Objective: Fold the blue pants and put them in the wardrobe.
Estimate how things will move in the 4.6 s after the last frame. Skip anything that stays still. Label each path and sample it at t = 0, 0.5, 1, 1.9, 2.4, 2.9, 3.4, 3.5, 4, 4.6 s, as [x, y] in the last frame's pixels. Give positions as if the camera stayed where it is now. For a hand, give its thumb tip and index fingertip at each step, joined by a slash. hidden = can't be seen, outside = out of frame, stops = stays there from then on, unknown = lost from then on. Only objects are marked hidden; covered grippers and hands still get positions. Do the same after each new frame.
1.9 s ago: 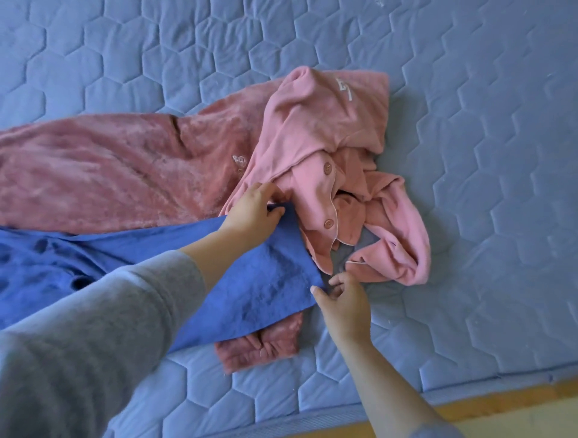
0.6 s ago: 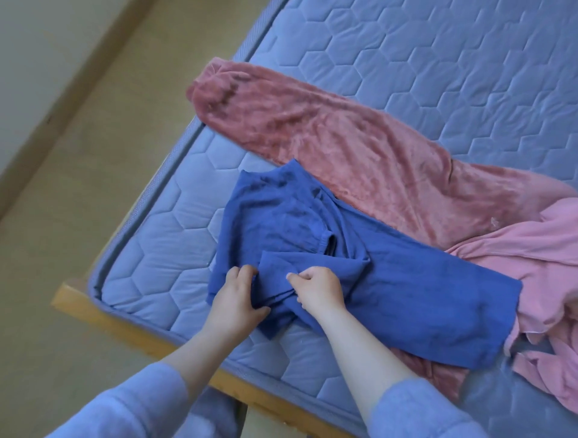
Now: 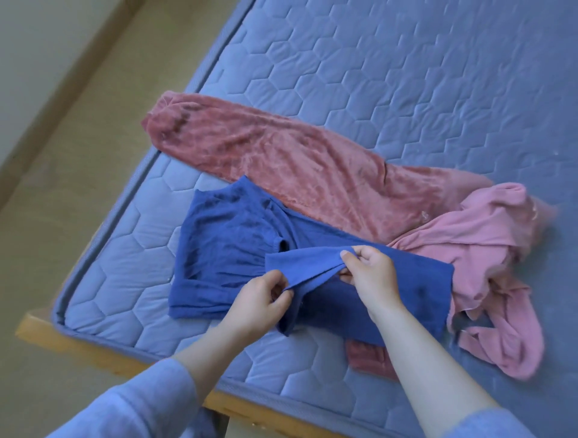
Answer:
blue pants: [303, 266] [323, 272] [317, 273] [312, 271] [359, 291] [365, 297] [364, 294] [368, 295] [383, 295] [287, 276]
left hand: [287, 290]/[281, 296] [407, 323]/[403, 327] [354, 309]/[364, 302] [401, 297]/[390, 298] [449, 262]/[443, 264] [436, 260]/[433, 258] [442, 275]/[443, 260] [446, 274]/[447, 268] [463, 248]/[467, 245] [346, 193]/[332, 197]
right hand: [345, 254]/[339, 256] [454, 281]/[445, 278] [447, 326]/[446, 305] [432, 308]/[430, 308] [446, 344]/[461, 364] [434, 342]/[437, 347] [426, 336]/[439, 335] [431, 339]/[452, 355] [473, 345]/[475, 355] [343, 306]/[354, 320]

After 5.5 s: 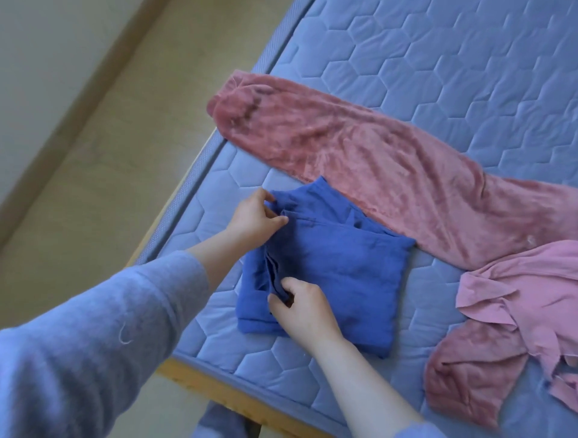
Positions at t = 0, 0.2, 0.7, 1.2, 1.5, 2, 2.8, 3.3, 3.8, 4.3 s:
blue pants: [330, 266] [327, 270] [326, 265] [326, 269] [329, 264] [313, 268] [317, 272] stops
left hand: [283, 216]/[274, 202] [249, 255]/[252, 250] [238, 319]/[239, 312] [250, 337]/[245, 342] [257, 333]/[251, 335] [248, 342]/[245, 340] [221, 345]/[218, 347] [255, 328]/[243, 317] [236, 339]/[231, 339] [227, 341]/[210, 364]
right hand: [274, 294]/[295, 303] [268, 296]/[261, 292] [281, 306]/[271, 302] [286, 318]/[281, 289] [254, 249]/[269, 262] [264, 237]/[264, 249] [286, 316]/[281, 314] [281, 325]/[283, 311] [283, 331]/[284, 308] [278, 346]/[284, 347]

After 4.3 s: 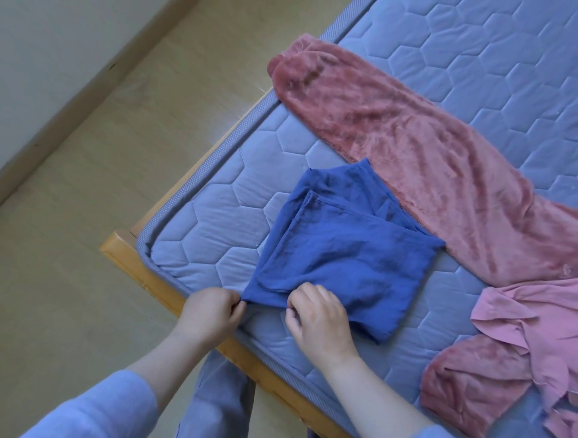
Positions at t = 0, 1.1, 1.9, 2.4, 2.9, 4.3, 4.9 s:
blue pants: [348, 248] [345, 250] [520, 270] hidden hidden hidden hidden
left hand: [241, 295]/[222, 311] [307, 233]/[289, 233] [435, 139]/[471, 139] unknown
right hand: [291, 310]/[297, 312] [380, 262]/[385, 269] outside unknown

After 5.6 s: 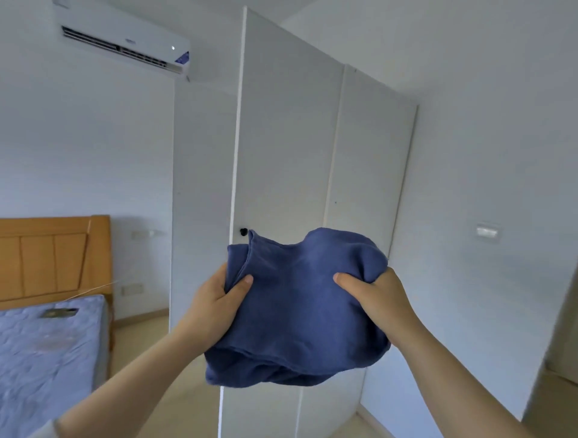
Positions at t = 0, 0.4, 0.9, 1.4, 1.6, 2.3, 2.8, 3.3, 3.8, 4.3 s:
blue pants: [298, 307] [213, 267] [180, 235] [157, 214] [152, 205] [209, 192] [250, 191] [264, 176] [282, 165] [292, 165]
left hand: [249, 275]/[258, 268] [175, 244]/[180, 239] [148, 217]/[154, 212] [132, 199]/[136, 197] [130, 190]/[134, 188] [197, 182]/[200, 179] [243, 183]/[245, 177] [257, 168]/[258, 164] [270, 158]/[273, 151] [281, 163]/[283, 160]
right hand: [338, 274]/[344, 274] [246, 242]/[248, 242] [202, 213]/[207, 216] [176, 197]/[180, 200] [172, 191]/[176, 193] [225, 182]/[228, 184] [262, 182]/[263, 182] [273, 167]/[275, 167] [288, 155]/[292, 152] [300, 159]/[301, 157]

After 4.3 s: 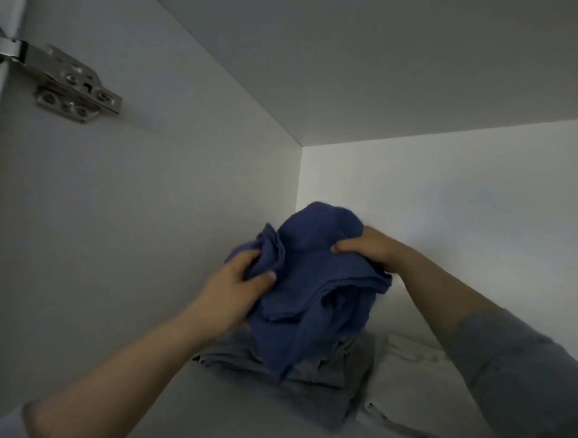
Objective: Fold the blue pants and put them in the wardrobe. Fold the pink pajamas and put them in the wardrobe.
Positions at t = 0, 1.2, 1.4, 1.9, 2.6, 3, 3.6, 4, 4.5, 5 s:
blue pants: [312, 280] [304, 363] [314, 343] [311, 358] [309, 348] [315, 357] [311, 346] [272, 318] stops
left hand: [272, 276]/[275, 260] [255, 315]/[243, 294] [252, 302]/[248, 298] [236, 301]/[243, 293] [240, 317]/[248, 309] [269, 304]/[262, 299] [290, 320]/[283, 307] [290, 340]/[286, 322] [279, 419]/[273, 400] unknown
right hand: [332, 251]/[327, 242] [300, 302]/[302, 302] [320, 261]/[320, 255] [312, 292]/[313, 289] [345, 309]/[355, 308] [327, 308]/[343, 321] [330, 321]/[334, 311] [370, 333]/[364, 321] [491, 424]/[458, 408] unknown

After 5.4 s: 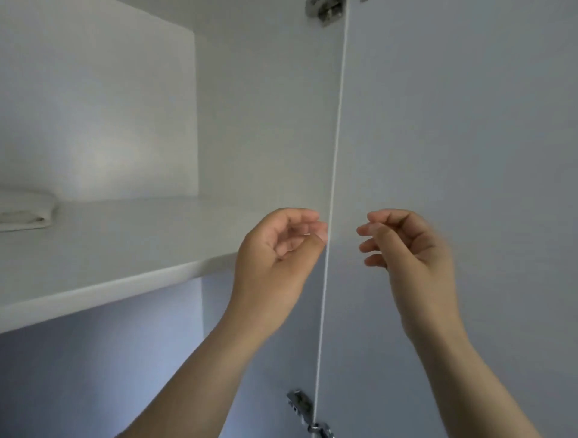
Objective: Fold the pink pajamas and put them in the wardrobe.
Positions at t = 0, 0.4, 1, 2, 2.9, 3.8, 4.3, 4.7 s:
left hand: [321, 232]/[321, 219] [449, 285]/[450, 271] unknown
right hand: [375, 228]/[368, 221] [562, 302]/[543, 285] unknown

